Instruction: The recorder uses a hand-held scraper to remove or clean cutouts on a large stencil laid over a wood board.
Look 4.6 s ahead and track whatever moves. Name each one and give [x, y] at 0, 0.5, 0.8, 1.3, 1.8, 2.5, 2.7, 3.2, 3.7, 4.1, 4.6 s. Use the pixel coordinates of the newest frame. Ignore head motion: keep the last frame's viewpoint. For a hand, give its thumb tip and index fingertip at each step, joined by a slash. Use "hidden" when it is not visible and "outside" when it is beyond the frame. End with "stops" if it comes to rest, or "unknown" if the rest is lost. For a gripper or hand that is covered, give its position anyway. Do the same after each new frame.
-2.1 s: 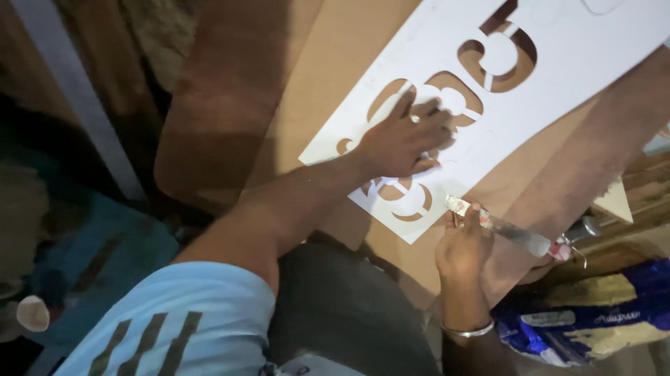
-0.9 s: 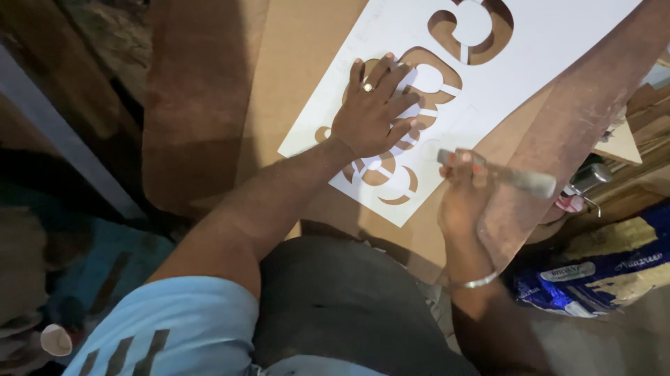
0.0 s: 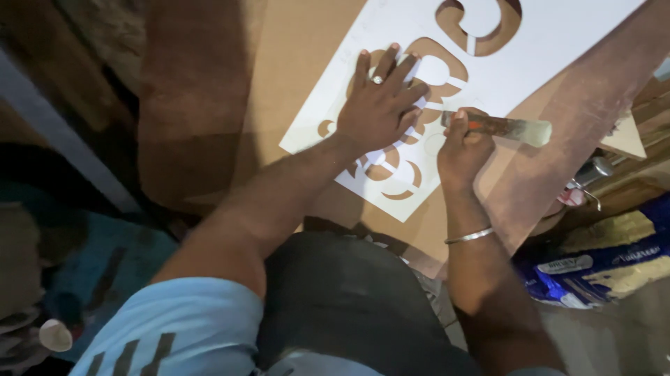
flat metal scraper blade: [496, 126] [508, 180] [505, 179] [510, 178] [512, 125] [505, 121] [505, 114] [500, 103] [495, 111] [513, 115] [514, 108]
large white lettering stencil sheet: [466, 60] [466, 60] [457, 47] [466, 55] [481, 57] stops
left hand: [416, 112]/[423, 87] [414, 110]/[420, 84] [414, 112]/[418, 85] [412, 116]/[424, 74] [409, 126]/[438, 70] stops
right hand: [462, 113]/[457, 112] [484, 159]/[477, 157] [483, 163]/[476, 159] [485, 163]/[472, 158] [469, 123]/[467, 120] [465, 117]/[459, 119] [465, 114]/[459, 117] [460, 111]/[458, 119] [458, 121]/[456, 128] [464, 123]/[460, 128] [472, 109]/[466, 112]

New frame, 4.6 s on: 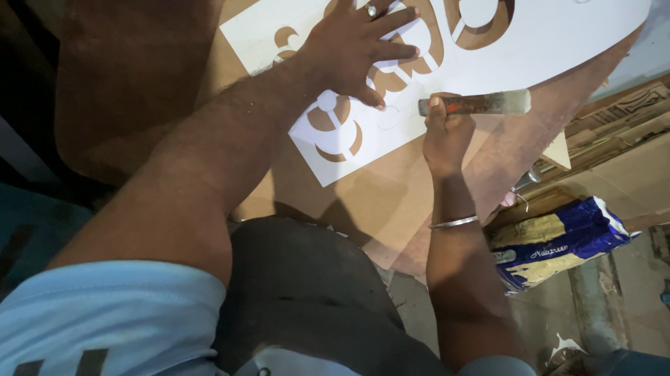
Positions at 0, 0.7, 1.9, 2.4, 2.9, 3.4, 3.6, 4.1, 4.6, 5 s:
flat metal scraper blade: [474, 104] [477, 86] [471, 142] [469, 153] [482, 119] [481, 120] [480, 120] [482, 108] [476, 112] [472, 118]
large white lettering stencil sheet: [450, 45] [450, 45] [427, 29] [414, 65] stops
left hand: [375, 108]/[413, 51] [375, 107]/[415, 49] [378, 126]/[397, 61] [381, 151]/[397, 109] [383, 149]/[404, 108] stops
right hand: [436, 100]/[429, 103] [438, 91]/[434, 100] [435, 121]/[433, 119] [434, 130]/[434, 128] [446, 105]/[441, 103] [446, 103]/[440, 102] [446, 103]/[441, 101] [445, 100]/[437, 103] [438, 106]/[427, 118] [433, 113]/[423, 124]

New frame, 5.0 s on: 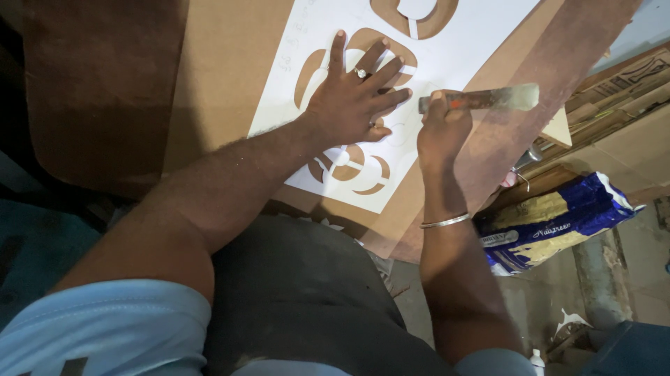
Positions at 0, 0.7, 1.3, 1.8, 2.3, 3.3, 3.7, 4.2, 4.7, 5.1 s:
flat metal scraper blade: [478, 100] [467, 115] [498, 108] [500, 95] [494, 98] [480, 111] [497, 113] [483, 93] [473, 41] [471, 37]
large white lettering stencil sheet: [412, 43] [412, 43] [412, 43] [412, 43] [412, 43] [412, 43] [414, 33] [420, 21] [417, 15] [417, 15]
left hand: [386, 136]/[406, 91] [385, 136]/[406, 93] [387, 136]/[408, 92] [387, 135]/[409, 91] [386, 135]/[406, 90] [385, 133]/[405, 88] [379, 124]/[404, 80] [348, 93]/[384, 67] [348, 84]/[387, 56] [349, 85]/[387, 55]
right hand: [439, 96]/[428, 108] [432, 105]/[425, 108] [459, 93]/[453, 93] [462, 87]/[456, 88] [451, 94]/[444, 102] [439, 113]/[431, 115] [450, 105]/[448, 103] [443, 84]/[439, 80] [427, 51]/[424, 54] [424, 50]/[421, 55]

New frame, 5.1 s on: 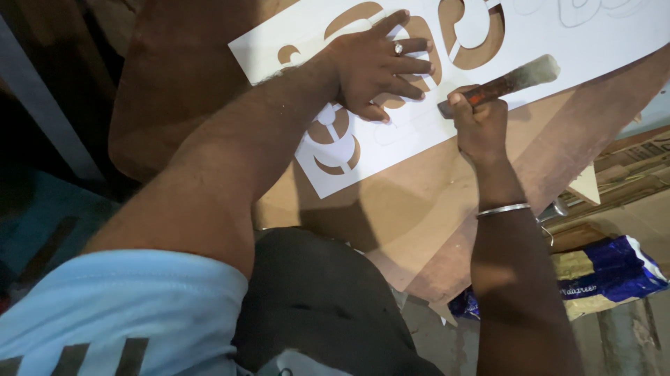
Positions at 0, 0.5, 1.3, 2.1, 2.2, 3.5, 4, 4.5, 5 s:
flat metal scraper blade: [498, 88] [498, 83] [504, 84] [496, 83] [493, 81] [498, 86] [499, 96] [491, 104] [499, 117]
small white paper cutout: hidden hidden hidden hidden hidden [425, 117] [421, 104] [414, 102] hidden
left hand: [381, 121]/[419, 97] [380, 118]/[422, 95] [382, 120]/[420, 93] [385, 114]/[417, 89] [387, 115]/[416, 90] [377, 112]/[413, 89] [379, 111]/[413, 88] [382, 114]/[413, 92] [423, 122]/[420, 103]
right hand: [453, 96]/[450, 100] [454, 92]/[450, 98] [457, 93]/[454, 98] [454, 94]/[454, 100] [455, 94]/[455, 99] [451, 105]/[451, 116] [454, 103]/[451, 102] [447, 103]/[444, 97] [454, 101]/[454, 92]

